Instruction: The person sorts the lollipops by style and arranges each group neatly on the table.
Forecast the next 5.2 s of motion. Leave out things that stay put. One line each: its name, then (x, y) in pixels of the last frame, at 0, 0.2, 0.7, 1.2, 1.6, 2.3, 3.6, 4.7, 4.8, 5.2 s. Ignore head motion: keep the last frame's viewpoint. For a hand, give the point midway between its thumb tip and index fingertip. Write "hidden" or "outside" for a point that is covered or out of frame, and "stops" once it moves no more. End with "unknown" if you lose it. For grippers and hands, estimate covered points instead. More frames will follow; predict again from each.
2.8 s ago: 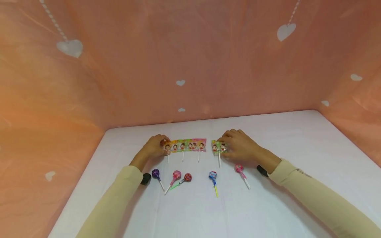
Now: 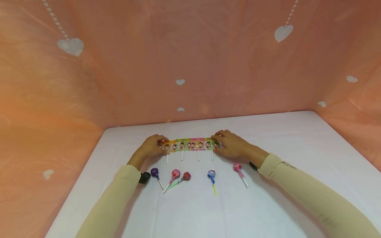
purple round lollipop with white stick: (155, 175) (155, 175) (155, 175) (155, 175) (155, 175) (156, 173) (155, 174) (155, 172) (157, 168) (161, 169)
pink round lollipop with white stick: (174, 176) (174, 176) (174, 176) (174, 176) (174, 176) (174, 176) (175, 175) (181, 171) (183, 170) (189, 165)
red round lollipop with green stick: (185, 177) (185, 177) (185, 177) (185, 177) (185, 177) (185, 176) (197, 178) stops
left hand: (166, 147) (166, 146) (165, 145) (158, 146) (154, 158) (154, 172) (154, 174) (154, 170) (156, 167) (159, 167)
right hand: (210, 144) (211, 143) (213, 147) (226, 153) (231, 157) (183, 176) (174, 172) (180, 170) (182, 168) (186, 164)

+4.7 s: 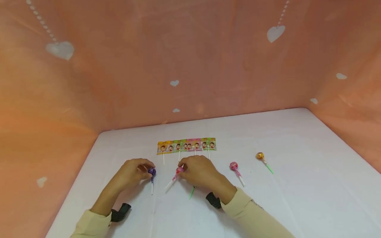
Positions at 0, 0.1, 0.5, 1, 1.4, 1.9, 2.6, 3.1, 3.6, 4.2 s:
pink round lollipop with white stick: (178, 173) (180, 171) (186, 166) (187, 168) (187, 168) (184, 168) (173, 163) (171, 166) (171, 168) (168, 169)
right hand: (177, 171) (179, 170) (183, 166) (185, 167) (184, 167) (180, 166) (170, 161) (168, 165) (167, 166) (164, 167)

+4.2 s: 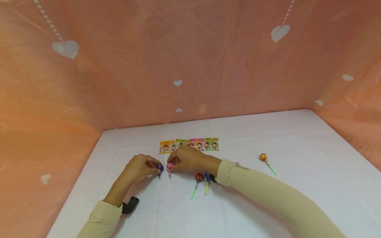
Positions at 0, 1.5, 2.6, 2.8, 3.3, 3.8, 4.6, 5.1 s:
red round lollipop with green stick: (199, 179) (199, 179) (199, 178) (199, 178) (199, 177) (200, 172) (205, 167) (204, 167)
right hand: (166, 167) (197, 174) (196, 179) (196, 179) (196, 179) (197, 172) (202, 167) (201, 165)

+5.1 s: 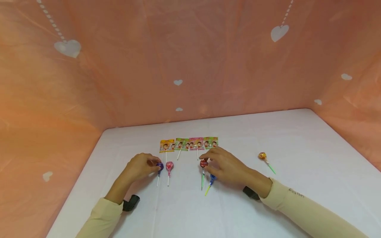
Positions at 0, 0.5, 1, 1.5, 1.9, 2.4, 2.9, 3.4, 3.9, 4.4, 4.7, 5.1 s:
red round lollipop with green stick: (204, 165) (204, 163) (198, 164) (190, 163) (187, 163) (180, 168) stops
right hand: (200, 164) (201, 162) (194, 164) (187, 162) (183, 163) (176, 167) (176, 166) (176, 166) (181, 165) (200, 166) (208, 169) (211, 174)

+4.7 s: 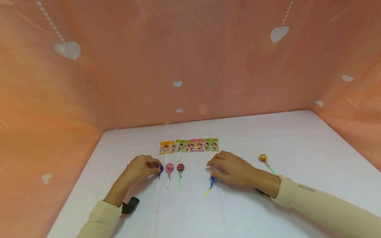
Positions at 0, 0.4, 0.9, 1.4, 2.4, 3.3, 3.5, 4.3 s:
right hand: (208, 171) (211, 176) (212, 174) (212, 176) stops

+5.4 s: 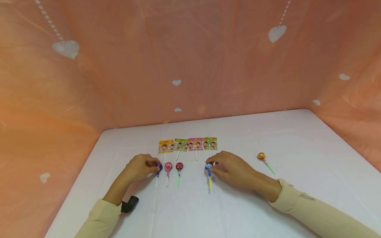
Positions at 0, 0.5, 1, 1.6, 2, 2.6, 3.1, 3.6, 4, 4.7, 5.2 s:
blue round lollipop with yellow stick: (209, 170) (207, 168) (201, 166) (195, 166) (191, 166) stops
right hand: (206, 167) (204, 165) (199, 164) (192, 164) (188, 165) (186, 165) (187, 164) (208, 163) (223, 161) (230, 165) (230, 164)

